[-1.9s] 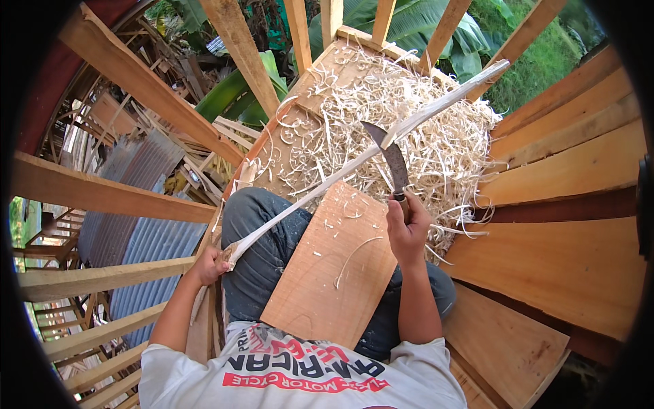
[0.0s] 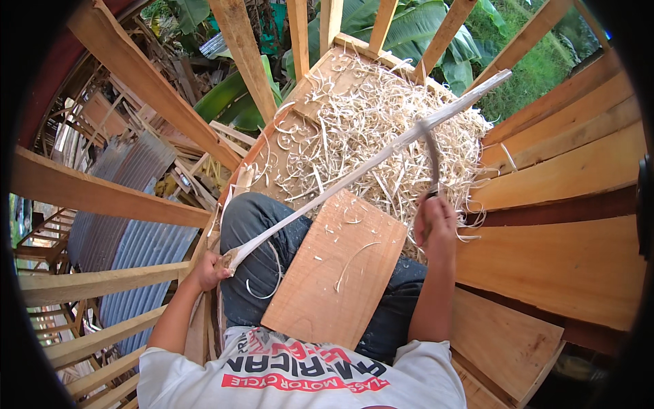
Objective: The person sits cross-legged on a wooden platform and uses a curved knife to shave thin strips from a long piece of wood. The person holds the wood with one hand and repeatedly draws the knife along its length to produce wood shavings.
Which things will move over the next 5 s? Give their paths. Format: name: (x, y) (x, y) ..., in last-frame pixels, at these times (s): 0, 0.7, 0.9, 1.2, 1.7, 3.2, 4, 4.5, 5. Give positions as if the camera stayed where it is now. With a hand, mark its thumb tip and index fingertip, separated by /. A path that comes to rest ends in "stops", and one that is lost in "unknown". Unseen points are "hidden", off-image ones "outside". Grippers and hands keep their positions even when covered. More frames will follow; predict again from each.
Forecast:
curved knife: (434, 168) (405, 171) (361, 194) (403, 165) (407, 170) (309, 246) (296, 226) (301, 209) (399, 131)
long pale wooden stick: (372, 163) (372, 171) (366, 169) (371, 170) (374, 177) (319, 174) (307, 189) (300, 187) (320, 189)
left hand: (229, 273)/(224, 274) (232, 275)/(226, 274) (229, 272)/(224, 276) (230, 271)/(225, 275) (231, 273)/(226, 275) (239, 289)/(238, 285) (238, 289)/(237, 302) stops
right hand: (422, 203)/(412, 208) (392, 212)/(395, 203) (385, 209)/(387, 201) (381, 213)/(385, 202) (394, 208)/(401, 196) (319, 263)/(334, 263) (305, 240)/(329, 246) (310, 220)/(335, 224) (395, 145)/(404, 174)

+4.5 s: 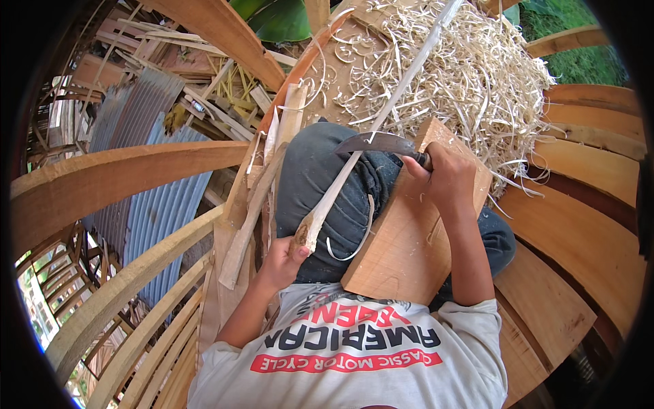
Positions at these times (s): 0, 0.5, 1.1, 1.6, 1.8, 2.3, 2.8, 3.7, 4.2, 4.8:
curved knife: (391, 144) (500, 72) (352, 207) (362, 183) (366, 169) (422, 72) (423, 60) (424, 70) (441, 61) (456, 76)
long pale wooden stick: (384, 113) (407, 119) (377, 126) (371, 126) (366, 123) (359, 122) (357, 109) (377, 86) (385, 87) (390, 88)
left hand: (307, 247)/(303, 259) (308, 249)/(302, 258) (291, 242)/(291, 263) (302, 243)/(299, 261) (302, 241)/(301, 260) (305, 240)/(306, 259) (300, 239)/(301, 259) (299, 237)/(294, 255) (294, 231)/(291, 253) (285, 229)/(282, 251)
right hand: (404, 159)/(435, 167) (496, 86)/(497, 117) (369, 221)/(400, 222) (375, 193)/(412, 195) (378, 177)/(415, 179) (423, 91)/(454, 116) (415, 86)/(443, 112) (420, 94)/(439, 109) (437, 85)/(446, 110) (466, 116)/(459, 117)

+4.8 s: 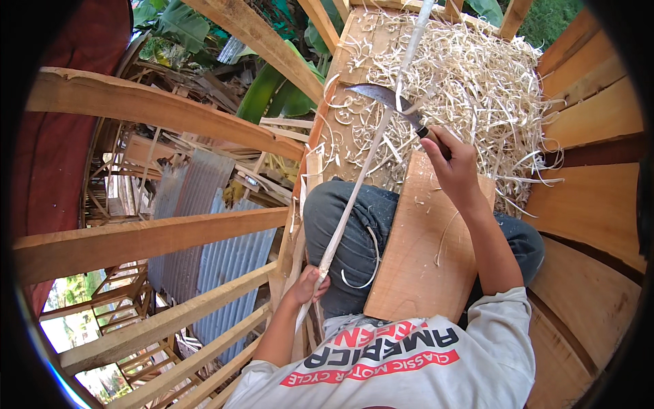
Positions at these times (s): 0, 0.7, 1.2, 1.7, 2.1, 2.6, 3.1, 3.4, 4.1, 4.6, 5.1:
curved knife: (406, 108) (418, 110) (427, 111) (432, 106) (424, 113) (440, 99) (421, 121) (425, 138) (367, 233) (373, 206) (382, 171)
long pale wooden stick: (378, 137) (374, 136) (379, 136) (379, 135) (378, 132) (386, 133) (387, 137) (386, 140) (372, 161) (365, 172) (360, 163)
left hand: (313, 269)/(319, 289) (310, 269)/(315, 290) (311, 267)/(314, 288) (312, 266)/(314, 287) (313, 266)/(316, 286) (315, 265)/(318, 286) (321, 266)/(320, 285) (335, 268)/(328, 289) (328, 264)/(329, 291) stops
right hand: (425, 140)/(425, 142) (435, 144)/(436, 159) (440, 145)/(449, 134) (441, 147)/(442, 156) (438, 156)/(436, 161) (447, 141)/(445, 152) (441, 153)/(439, 152) (444, 174)/(438, 169) (382, 246)/(409, 245) (386, 213)/(416, 209) (390, 179)/(425, 179)

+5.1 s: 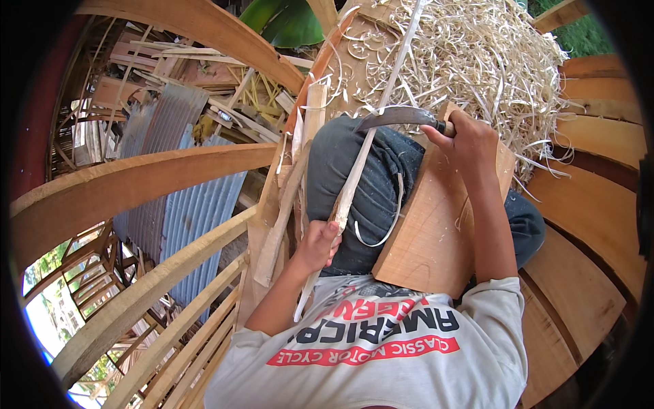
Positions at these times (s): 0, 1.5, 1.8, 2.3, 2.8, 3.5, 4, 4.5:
curved knife: (412, 116) (395, 133) (438, 16) (448, 23) (497, 50) (499, 50) (504, 68) (474, 96)
long pale wooden stick: (384, 102) (376, 100) (384, 98) (390, 77) (417, 74) (424, 67) (430, 70) (426, 57)
left hand: (333, 220)/(331, 248) (353, 229)/(346, 241) (358, 228)/(348, 244) (350, 230)/(343, 243) (341, 231)/(329, 245) (340, 227)/(326, 241) (332, 228)/(318, 239) (329, 226)/(316, 239)
right hand: (423, 127)/(458, 136) (403, 146)/(442, 145) (441, 35)/(474, 63) (453, 59)/(473, 82) (499, 103)/(492, 119) (497, 98)/(495, 118) (506, 102)/(495, 111) (493, 137)/(483, 147)

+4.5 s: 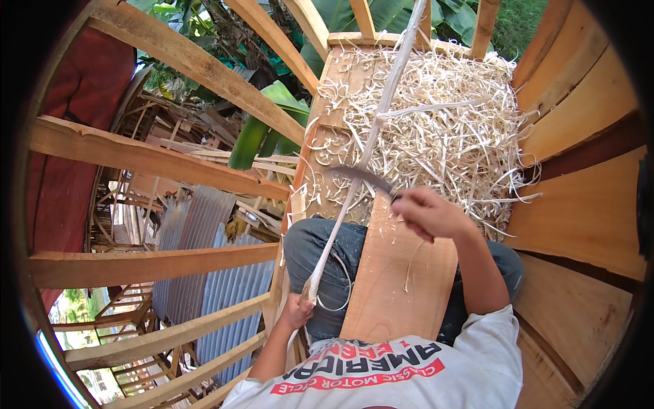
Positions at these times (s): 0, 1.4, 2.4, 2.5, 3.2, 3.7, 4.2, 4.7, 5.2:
curved knife: (375, 181) (415, 136) (417, 140) (418, 140) (417, 129) (427, 129) (426, 130) (384, 162) (385, 160)
long pale wooden stick: (368, 150) (375, 148) (380, 148) (380, 149) (380, 148) (384, 147) (381, 151) stops
right hand: (398, 208)/(399, 218) (420, 180)/(415, 185) (418, 173)/(424, 165) (418, 173)/(424, 166) (423, 167)/(420, 172) (425, 167)/(431, 157) (426, 167)/(430, 156) (412, 172)/(410, 178) (415, 165)/(413, 169)

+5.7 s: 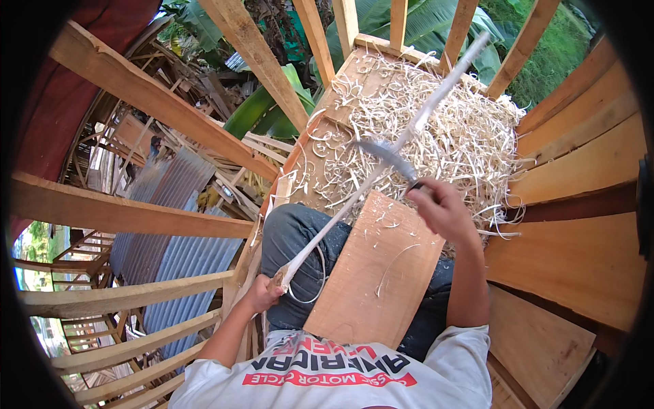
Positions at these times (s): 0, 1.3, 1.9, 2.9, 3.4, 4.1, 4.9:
curved knife: (399, 164) (443, 143) (443, 144) (466, 136) (529, 136) (461, 141) (369, 201)
long pale wooden stick: (384, 163) (386, 160) (386, 157) (388, 154) (409, 180) (385, 160) (378, 170)
left hand: (281, 289)/(273, 298) (279, 286)/(269, 296) (277, 284)/(268, 295) (275, 287)/(270, 295) (284, 292)/(271, 295) (269, 281)/(265, 294) (292, 289)/(283, 297)
right hand: (414, 193)/(409, 194) (444, 171)/(437, 177) (434, 175)/(438, 172) (453, 171)/(455, 164) (513, 156)/(503, 151) (458, 170)/(449, 174) (377, 209)/(404, 216)

